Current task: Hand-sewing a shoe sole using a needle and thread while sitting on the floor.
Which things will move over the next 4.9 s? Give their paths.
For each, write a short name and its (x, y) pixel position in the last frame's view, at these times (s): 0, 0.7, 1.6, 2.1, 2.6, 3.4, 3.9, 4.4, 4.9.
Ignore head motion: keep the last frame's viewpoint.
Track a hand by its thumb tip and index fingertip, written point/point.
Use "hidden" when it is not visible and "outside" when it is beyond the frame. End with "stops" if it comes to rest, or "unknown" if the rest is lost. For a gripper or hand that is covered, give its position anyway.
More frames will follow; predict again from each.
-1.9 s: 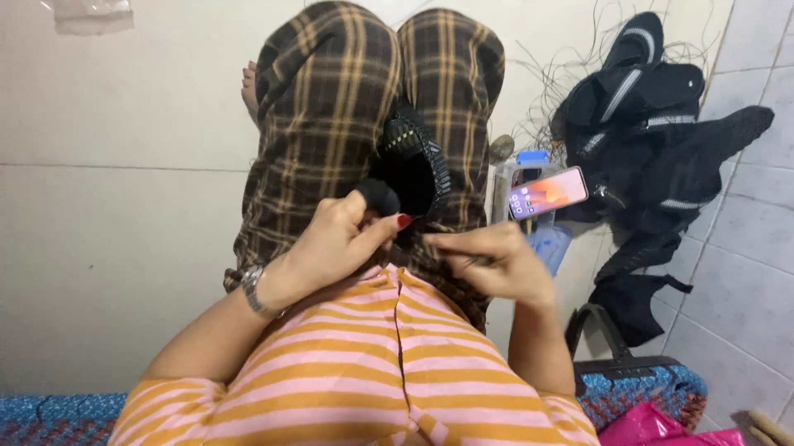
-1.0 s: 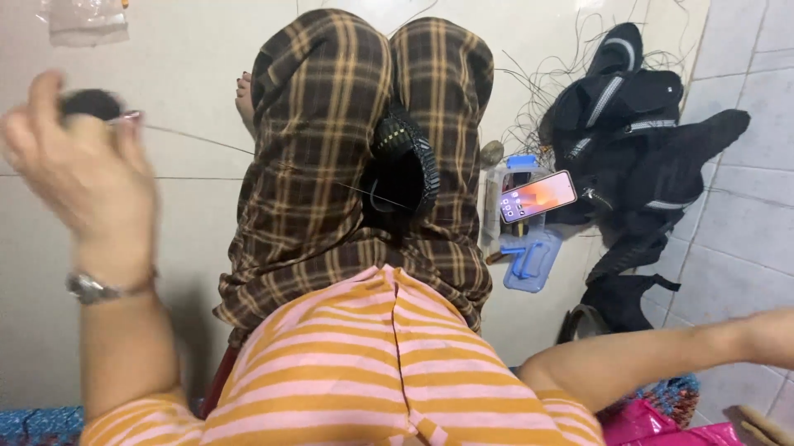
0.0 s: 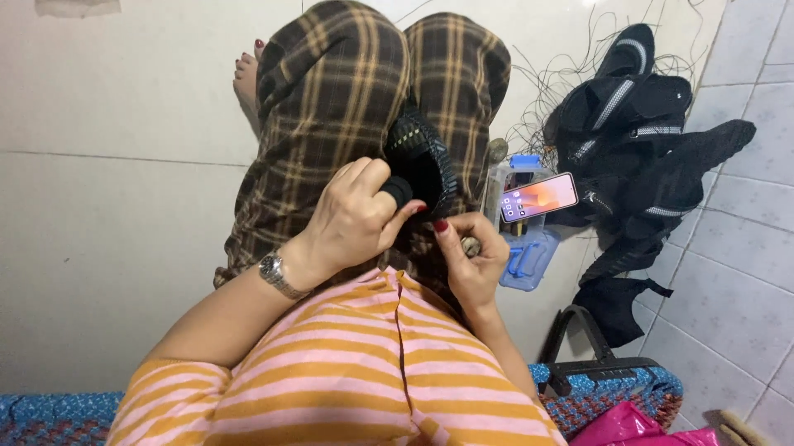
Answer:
black sandal: (419, 156) (416, 169) (442, 162) (442, 173) (422, 173) (418, 169) (424, 172) (424, 172) (404, 163)
wooden-handled sewing awl: (469, 245) hidden (492, 235) (462, 226) (447, 238) (492, 275) (504, 257) (665, 299) (443, 205)
black sewing thread: (429, 217) (392, 201) hidden hidden (428, 230) (439, 244) (449, 246) (384, 212) (399, 213)
left hand: (426, 202)/(383, 208) (142, 142)/(118, 146) (431, 213)/(440, 178) (430, 217)/(429, 186) (412, 247)/(423, 229) (421, 237)/(428, 198) (420, 234)/(413, 222) (285, 162)/(259, 178) (427, 230)/(402, 224)
right hand: (441, 222)/(439, 232) (485, 272)/(468, 234) (483, 252)/(463, 207) (469, 245)/(452, 215) (463, 249)/(454, 235) (453, 277)/(456, 275) (480, 259)/(475, 257) (665, 261)/(676, 273) (436, 189)/(432, 148)

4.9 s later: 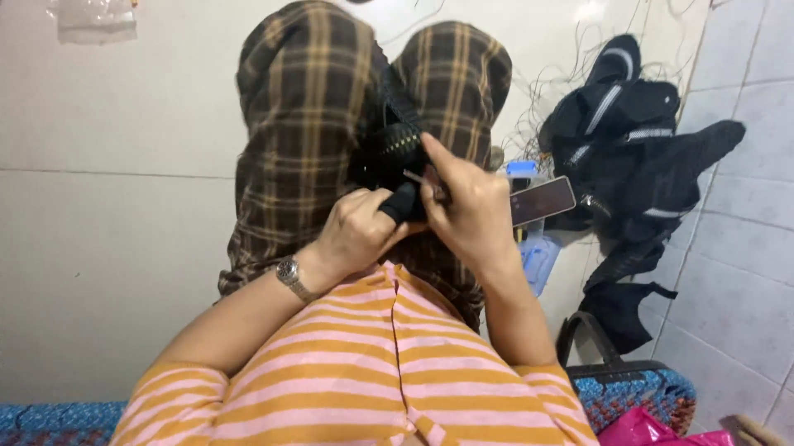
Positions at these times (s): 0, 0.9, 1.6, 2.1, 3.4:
black sandal: (395, 146) (405, 142) (412, 141) (427, 143) (402, 158)
wooden-handled sewing awl: (434, 190) (467, 225) (483, 220) (486, 228) (432, 223)
black sewing thread: (393, 200) (421, 201) (396, 194) hidden (411, 210)
left hand: (420, 217)/(397, 212) (409, 189)/(375, 204) (173, 122)/(114, 102) (424, 206)/(427, 164) (400, 226)/(402, 209)
right hand: (428, 174)/(422, 131) (432, 202)/(433, 212) (476, 238)/(452, 200) (478, 242)/(454, 195) (443, 233)/(436, 216)

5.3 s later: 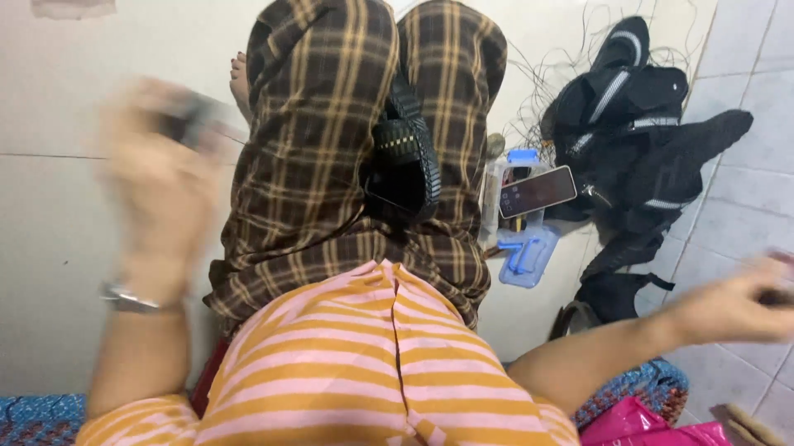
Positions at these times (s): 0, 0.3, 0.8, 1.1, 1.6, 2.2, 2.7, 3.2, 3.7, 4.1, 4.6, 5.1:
black sandal: (406, 146) (406, 146) (411, 140) (408, 143) (408, 143) (420, 135) (418, 140) (414, 150) (409, 149) stops
wooden-handled sewing awl: (774, 297) (462, 248) (466, 232) (447, 297) (477, 225) (482, 224) (443, 212) (437, 225) (465, 244) (488, 261) (480, 256) (688, 300)
black sewing thread: (385, 202) (417, 239) (426, 203) (413, 202) (394, 201) hidden hidden (420, 220) (448, 237) (434, 237) (428, 234) (241, 141)
left hand: (218, 124)/(206, 127) (398, 255)/(401, 270) (418, 186)/(376, 195) (421, 240)/(377, 228) (285, 121)/(212, 70) (429, 203)/(425, 179) (420, 207)/(421, 175) (408, 240)/(415, 239) (403, 239)/(420, 221) (410, 221)/(417, 199) (398, 222)/(396, 218) (222, 154)/(198, 187)
right hand: (783, 274)/(780, 262) (427, 241)/(432, 235) (434, 210)/(434, 218) (410, 297)/(405, 280) (470, 241)/(445, 205) (477, 242)/(457, 198) (461, 231)/(443, 205) (445, 244)/(442, 220) (513, 304)/(476, 260) (451, 265)/(454, 265) (460, 253)/(450, 249) (700, 270)/(706, 270)

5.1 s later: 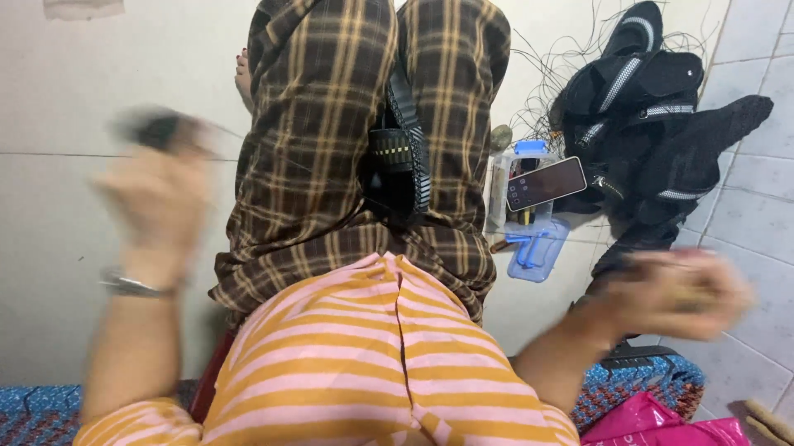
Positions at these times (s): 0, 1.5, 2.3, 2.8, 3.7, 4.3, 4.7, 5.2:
black sandal: (401, 146) (401, 146) (410, 112) (413, 132) (400, 92) (410, 117) (410, 113) (415, 106)
wooden-handled sewing awl: (690, 297) (470, 212) (475, 208) (481, 239) (471, 223) (464, 226) (459, 229) (449, 222)
black sewing thread: (233, 133) hidden hidden (212, 148) hidden hidden hidden hidden
left hand: (215, 146)/(191, 181) (400, 179)/(377, 195) (424, 219)/(419, 162) (160, 112)/(145, 116) (415, 206)/(409, 164) (422, 225)/(419, 179) (421, 219)/(425, 170) (418, 213)/(411, 180)
right hand: (703, 267)/(709, 267) (440, 201)/(443, 207) (445, 204)/(453, 172) (477, 259)/(457, 222) (473, 246)/(441, 202) (475, 257)/(448, 221) (468, 242)/(443, 216) (462, 232)/(440, 214)

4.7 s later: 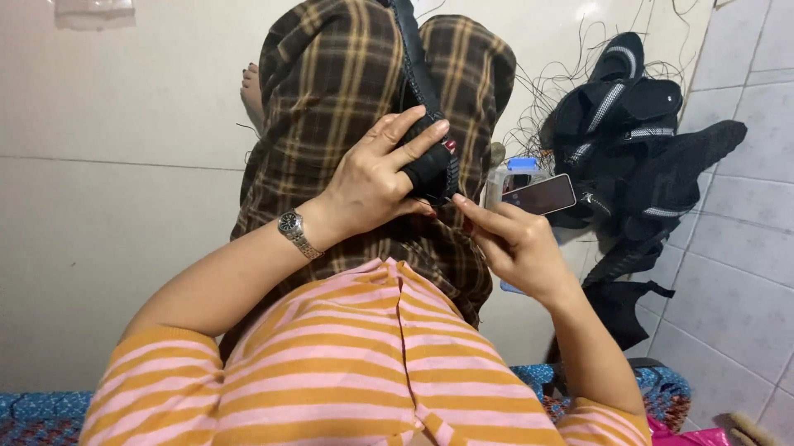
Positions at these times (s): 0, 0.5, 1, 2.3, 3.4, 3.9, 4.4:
black sandal: (426, 102) (430, 94) (431, 117) (414, 114) (420, 128) stops
wooden-handled sewing awl: (469, 216) (460, 208) (439, 214) (470, 246) (462, 260) (684, 286) (457, 240)
black sewing thread: hidden hidden (414, 206) hidden (418, 244) (386, 179) (421, 225)
left hand: (430, 207)/(438, 157) (428, 201)/(424, 167) (405, 222)/(383, 221) (408, 217)/(420, 207) (406, 214)/(405, 220) (230, 106)/(212, 112) (412, 241)/(416, 231)
right hand: (477, 230)/(455, 202) (472, 219)/(452, 200) (449, 240)/(445, 222) (440, 247)/(442, 243) (428, 255)/(421, 245) (683, 255)/(695, 264) (425, 229)/(427, 229)

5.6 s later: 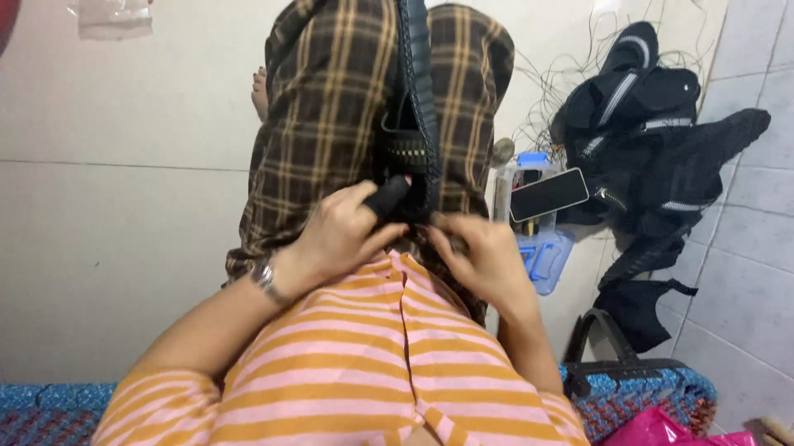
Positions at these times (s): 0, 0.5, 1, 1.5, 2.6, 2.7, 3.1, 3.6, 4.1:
black sandal: (416, 124) (421, 127) (423, 133) (419, 137) (413, 137) (413, 137) (414, 129) (418, 143) (420, 141)
wooden-handled sewing awl: (457, 243) (473, 227) (476, 227) (460, 230) (426, 226) (422, 229) (447, 239) (476, 250) (487, 252)
black sewing thread: hidden (391, 200) (409, 207) hidden (401, 216) (408, 230) (419, 232) (432, 234) (437, 236)
left hand: (409, 230)/(384, 218) (176, 137)/(122, 113) (419, 218)/(409, 149) (423, 219)/(412, 155) (390, 225)/(393, 212) (394, 236)/(398, 223) (395, 240)/(409, 226) (416, 230)/(414, 207) (406, 223)/(403, 218)
right hand: (422, 239)/(431, 229) (473, 246)/(448, 209) (473, 244)/(444, 208) (458, 243)/(431, 219) (439, 237)/(431, 223) (441, 237)/(430, 224) (482, 289)/(470, 249) (443, 253)/(450, 253) (464, 256)/(460, 252)

